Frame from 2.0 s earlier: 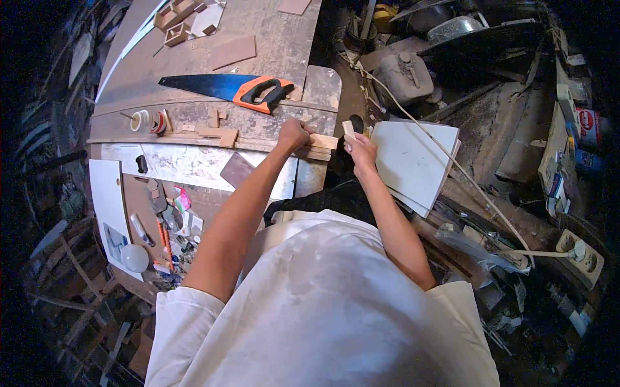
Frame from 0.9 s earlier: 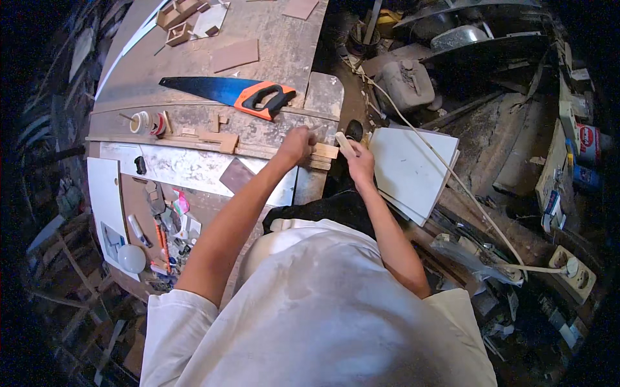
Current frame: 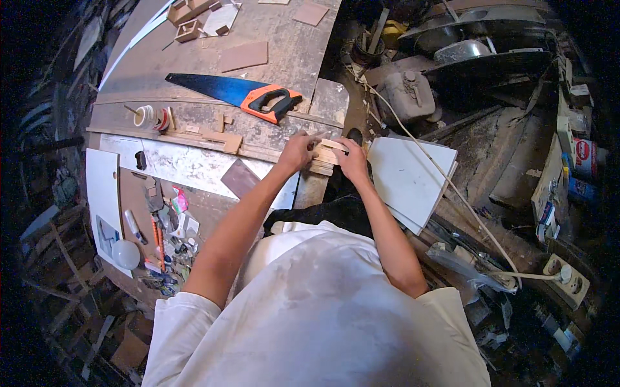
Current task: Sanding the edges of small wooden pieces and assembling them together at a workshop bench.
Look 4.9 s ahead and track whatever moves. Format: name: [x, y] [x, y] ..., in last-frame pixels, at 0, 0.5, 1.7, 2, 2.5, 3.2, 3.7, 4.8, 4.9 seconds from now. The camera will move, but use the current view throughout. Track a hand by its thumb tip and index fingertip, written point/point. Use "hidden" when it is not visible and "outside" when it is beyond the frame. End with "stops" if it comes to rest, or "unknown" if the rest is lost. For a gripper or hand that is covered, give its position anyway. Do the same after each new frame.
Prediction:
small thin wooden strip: [333, 145] [332, 145] [348, 157] stops
right hand: [335, 150]/[336, 141] [334, 150]/[336, 141] [349, 160]/[350, 152] stops

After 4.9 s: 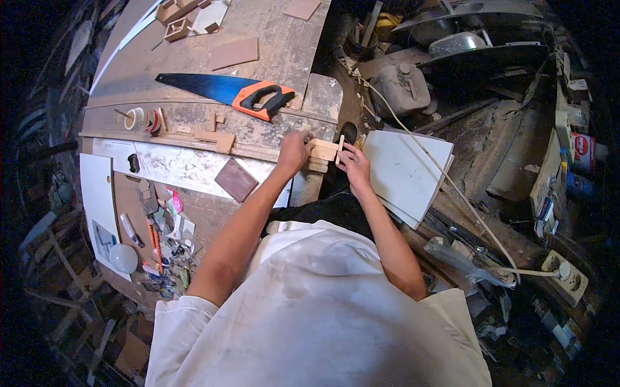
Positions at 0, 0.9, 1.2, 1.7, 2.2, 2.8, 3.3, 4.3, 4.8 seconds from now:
small thin wooden strip: [340, 149] [340, 148] [339, 148] [340, 147] [344, 144] [344, 142] [346, 143] [352, 156] [352, 156]

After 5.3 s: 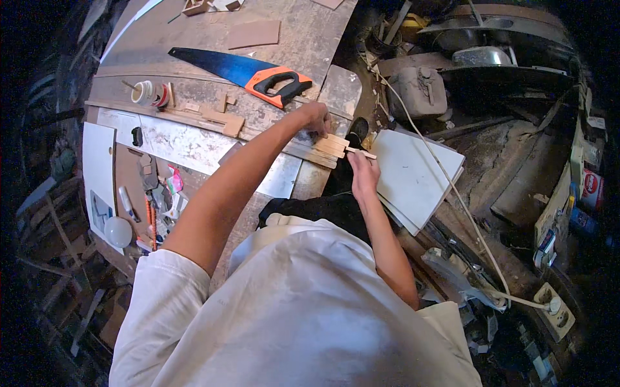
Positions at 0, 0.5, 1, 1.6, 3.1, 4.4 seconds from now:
small thin wooden strip: [361, 153] [366, 151] [356, 149] [358, 157] [359, 159] [344, 156]
right hand: [356, 151]/[359, 151] [360, 150]/[360, 146] [341, 147]/[343, 150] [357, 152]/[355, 153] [361, 154]/[358, 160] [340, 152]/[341, 158]

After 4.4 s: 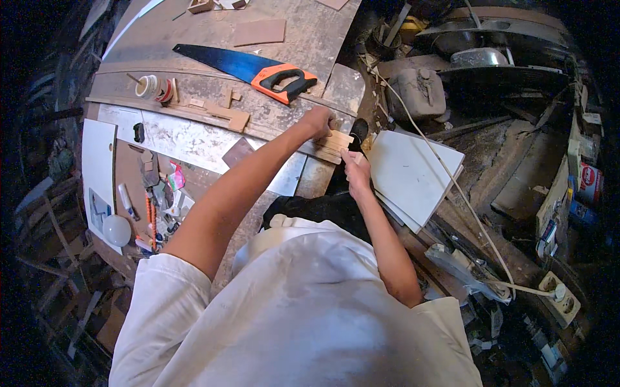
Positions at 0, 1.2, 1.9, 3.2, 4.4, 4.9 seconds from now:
small thin wooden strip: [346, 155] [365, 153] [367, 147] [370, 148] hidden [366, 149]
right hand: [342, 151]/[343, 157] [352, 145]/[357, 143] [351, 140]/[353, 141] stops

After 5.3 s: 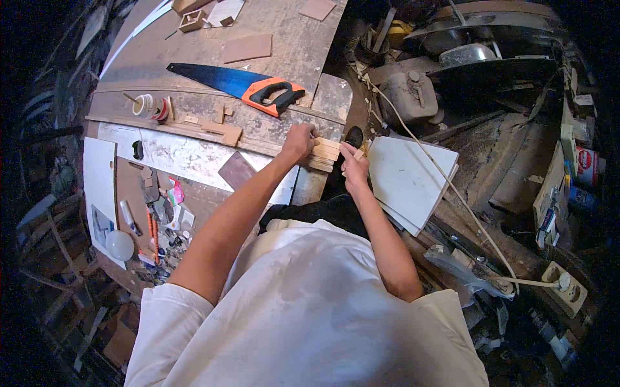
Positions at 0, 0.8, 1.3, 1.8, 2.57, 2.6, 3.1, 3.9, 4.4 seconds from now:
right hand: [341, 146]/[340, 144] [343, 147]/[341, 145] [342, 148]/[341, 145] [342, 147]/[343, 144] [326, 157]/[330, 142] [326, 157]/[331, 142] [328, 147]/[331, 140] [342, 147]/[342, 145] [342, 146]/[342, 144]

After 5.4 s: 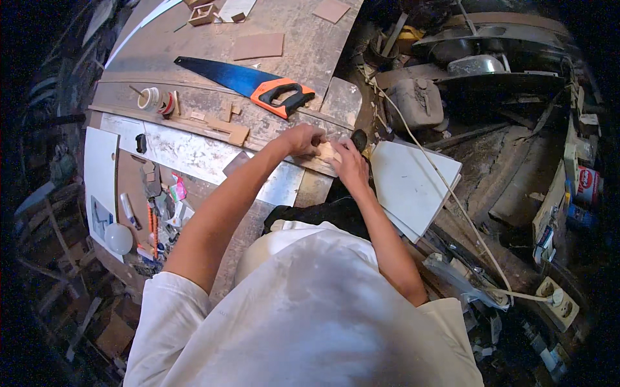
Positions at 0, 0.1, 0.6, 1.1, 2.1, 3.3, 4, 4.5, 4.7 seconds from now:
right hand: [328, 160]/[333, 145] [327, 160]/[333, 145] [327, 160]/[333, 145] [356, 159]/[356, 156] [383, 160]/[373, 162] [337, 157]/[348, 142] [326, 161]/[333, 144] [330, 159]/[337, 143] [342, 158]/[348, 151]

